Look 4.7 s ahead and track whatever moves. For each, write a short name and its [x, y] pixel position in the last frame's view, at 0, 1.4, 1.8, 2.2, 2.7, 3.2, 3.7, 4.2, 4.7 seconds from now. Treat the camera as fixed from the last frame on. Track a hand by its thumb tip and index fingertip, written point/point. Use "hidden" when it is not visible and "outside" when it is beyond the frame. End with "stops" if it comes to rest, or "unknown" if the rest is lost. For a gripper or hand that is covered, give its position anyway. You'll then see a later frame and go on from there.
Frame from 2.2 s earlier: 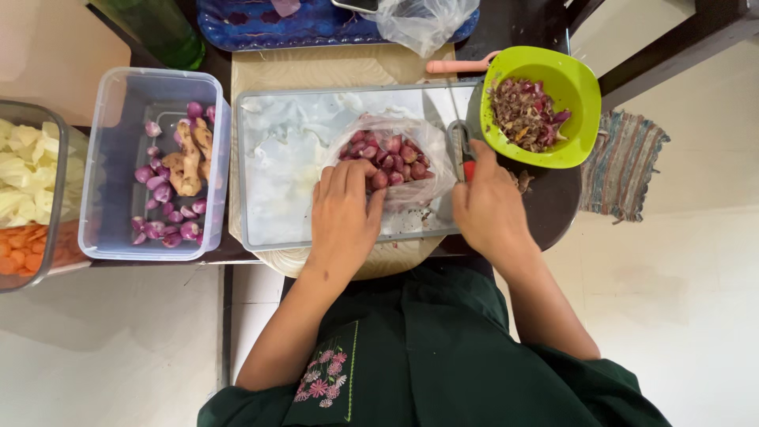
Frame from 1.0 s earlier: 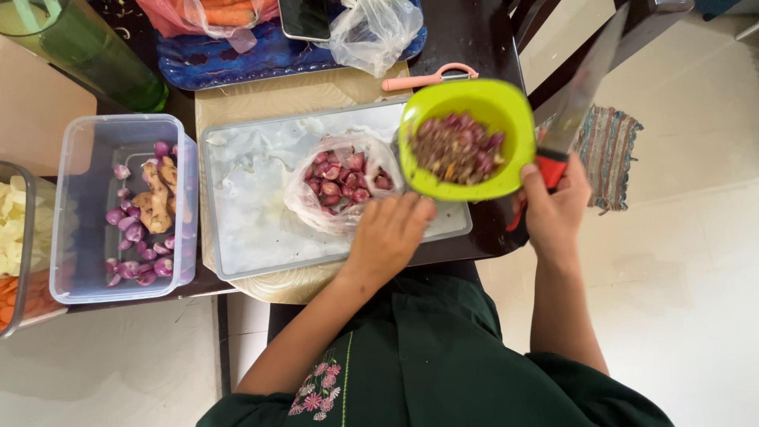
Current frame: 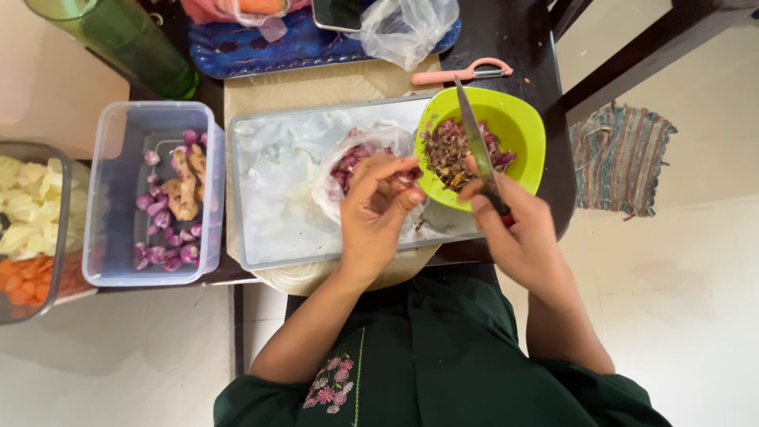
kitchen knife with red and black handle: [482, 160] [463, 189] [503, 147] [457, 207] [468, 179] [449, 201] [482, 187] [453, 204] [486, 188]
small purple shallot: [406, 179] [449, 189] [446, 182] [446, 179] [448, 182] [444, 177] [451, 182] [446, 180] [456, 181]
left hand: [422, 193]/[410, 163] [456, 211]/[449, 182] [444, 191]/[449, 161] [440, 194]/[441, 165] [441, 194]/[447, 165] [438, 188]/[445, 161] [436, 186]/[456, 160] [418, 201]/[451, 161] [443, 184]/[452, 162]
right hand: [475, 201]/[469, 164] [492, 220]/[474, 199] [518, 177]/[504, 159] [468, 226]/[467, 173] [495, 213]/[473, 179] [459, 219]/[458, 173] [510, 190]/[465, 183] [473, 222]/[462, 182] [512, 192]/[469, 179]

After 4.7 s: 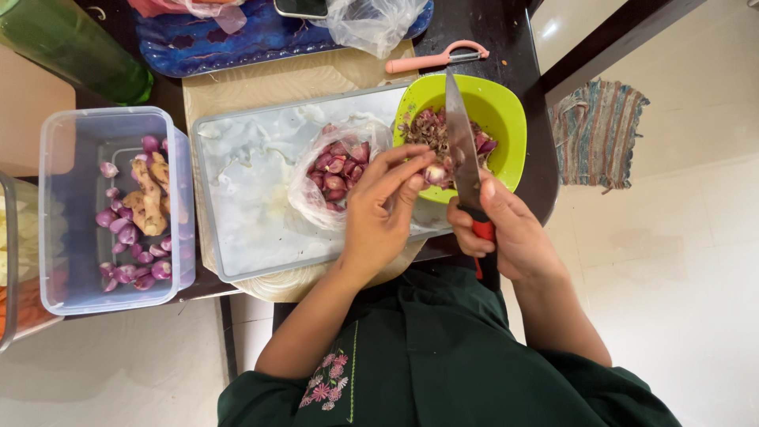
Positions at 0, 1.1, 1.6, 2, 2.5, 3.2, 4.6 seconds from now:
kitchen knife with red and black handle: [467, 178] [436, 194] [452, 189] [463, 183] [459, 182] [448, 201] [462, 186]
small purple shallot: [435, 174] [422, 180] [423, 185] [422, 178] [422, 182] [418, 175] [416, 194]
left hand: [422, 177]/[430, 155] [429, 191]/[419, 164] [427, 202]/[422, 172] [417, 186]/[420, 163] [424, 196]/[417, 169] [418, 185]/[412, 160] [411, 208]/[407, 179]
right hand: [494, 182]/[449, 170] [457, 215]/[439, 178] [483, 204]/[437, 186] [490, 184]/[446, 209] [484, 198]/[447, 172] [466, 207]/[441, 174] [487, 190]/[445, 176]

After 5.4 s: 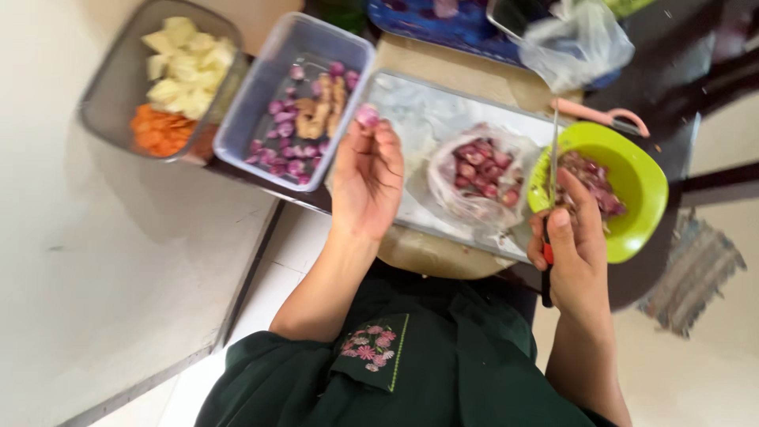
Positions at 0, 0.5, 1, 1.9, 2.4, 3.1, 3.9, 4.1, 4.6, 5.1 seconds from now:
kitchen knife with red and black handle: [550, 204] [504, 192] [531, 188] [508, 218] [486, 202] [489, 203] [533, 190] [574, 188] [507, 227] [521, 211]
small purple shallot: hidden hidden hidden [480, 173] [483, 178] [483, 185] [499, 189] [500, 195] stops
left hand: [352, 129]/[368, 124] [330, 142]/[391, 106] [413, 164]/[458, 131] [471, 181]/[479, 161] [475, 193]/[482, 173] [484, 189]/[484, 170] [492, 196]/[498, 162] [492, 202]/[501, 178] stops
right hand: [561, 209]/[561, 173] [518, 194]/[506, 162] [539, 202]/[523, 172] [518, 225]/[511, 181] [492, 225]/[498, 184] [497, 230]/[496, 190] [548, 215]/[537, 181] [577, 205]/[579, 170] [514, 247]/[507, 204] [537, 233]/[519, 197]

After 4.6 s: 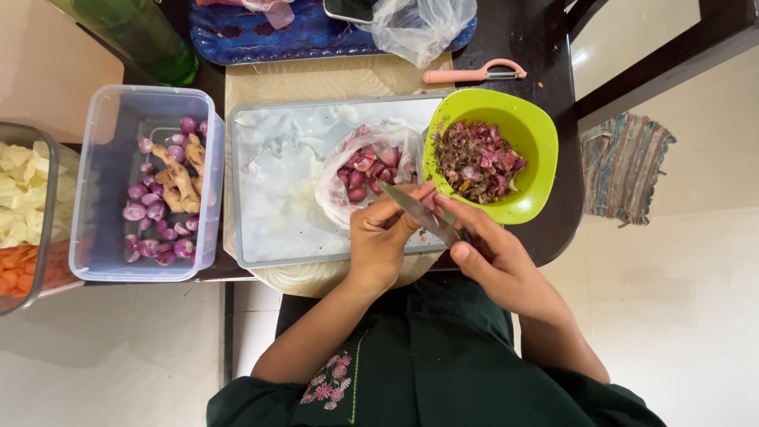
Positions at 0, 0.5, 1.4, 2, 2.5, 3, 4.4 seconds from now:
kitchen knife with red and black handle: [444, 229] [454, 210] [456, 207] [440, 217] [464, 202] [439, 208] [452, 212]
right hand: [454, 249]/[440, 203] [473, 231]/[450, 193] [475, 230]/[464, 174] [455, 238]/[442, 199] [488, 211]/[450, 186] [464, 233]/[445, 192] [478, 223]/[438, 204]

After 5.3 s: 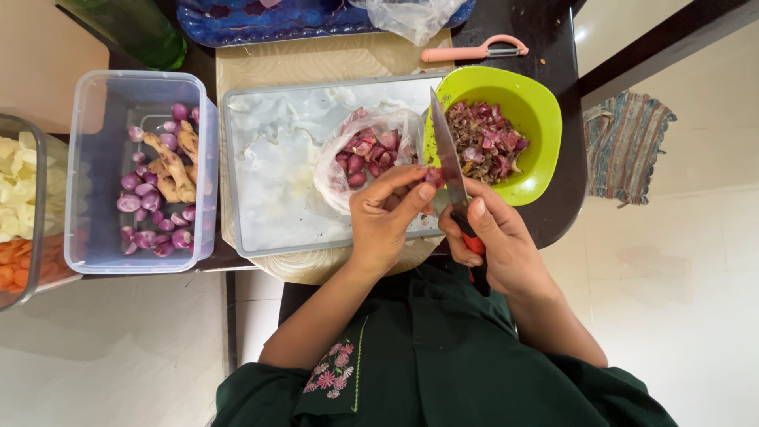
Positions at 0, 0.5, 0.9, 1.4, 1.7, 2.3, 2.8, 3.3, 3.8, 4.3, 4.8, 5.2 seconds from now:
kitchen knife with red and black handle: [457, 190] [458, 191] [456, 200] [489, 172] [459, 198] [502, 153] [490, 160] [499, 135] [507, 127] [503, 130] [429, 166] [429, 156]
small purple shallot: [433, 178] [426, 170] [417, 171] [438, 170] [446, 168] [453, 169] [431, 165] [421, 159] [424, 161] [424, 161] hidden hidden
left hand: [427, 192]/[425, 172] [414, 177]/[422, 160] [412, 174]/[416, 162] [431, 175]/[427, 164] [439, 176]/[433, 168] [446, 176]/[442, 159] [422, 171]/[426, 151] [407, 167]/[411, 148] [410, 167]/[414, 149] [409, 166]/[414, 147] [154, 172]/[167, 124] [334, 164]/[336, 145]
right hand: [480, 201]/[442, 181] [479, 200]/[446, 174] [480, 217]/[448, 183] [497, 195]/[500, 146] [470, 212]/[466, 168] [521, 165]/[505, 127] [475, 175]/[498, 111] [477, 141]/[508, 144] [498, 139]/[516, 120] [480, 138]/[507, 128] [415, 174]/[427, 152] [417, 171]/[436, 122]

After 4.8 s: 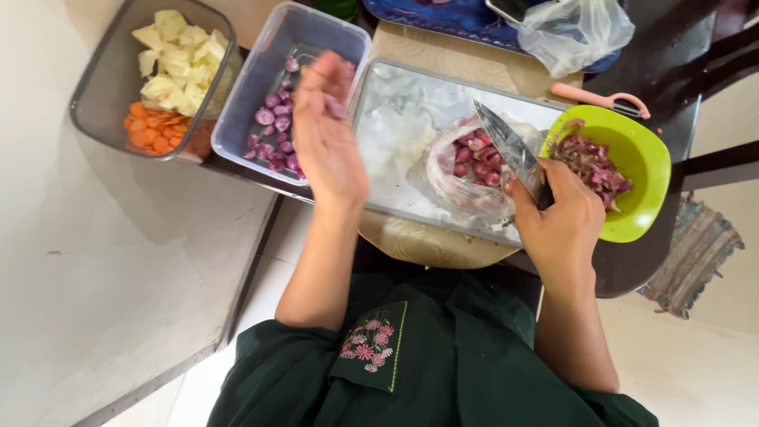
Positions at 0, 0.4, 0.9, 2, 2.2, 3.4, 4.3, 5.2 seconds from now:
kitchen knife with red and black handle: [531, 176] [535, 166] [547, 181] [540, 158] [567, 170] [564, 170] [551, 198] [580, 201]
small purple shallot: hidden hidden hidden hidden hidden [505, 180] [522, 176] [562, 186]
left hand: [307, 96]/[332, 61] [449, 144]/[460, 128] [500, 179]/[500, 161] [471, 157]/[481, 141] [495, 174]/[497, 150] [495, 193]/[505, 182] [521, 178]/[521, 163] [555, 195]/[566, 170]
right hand: [515, 179]/[534, 163] [518, 177]/[554, 138] [518, 194]/[529, 168] [503, 177]/[509, 152] [521, 177]/[532, 152] [548, 182]/[533, 181] [556, 228]/[560, 176] [591, 227]/[577, 200]

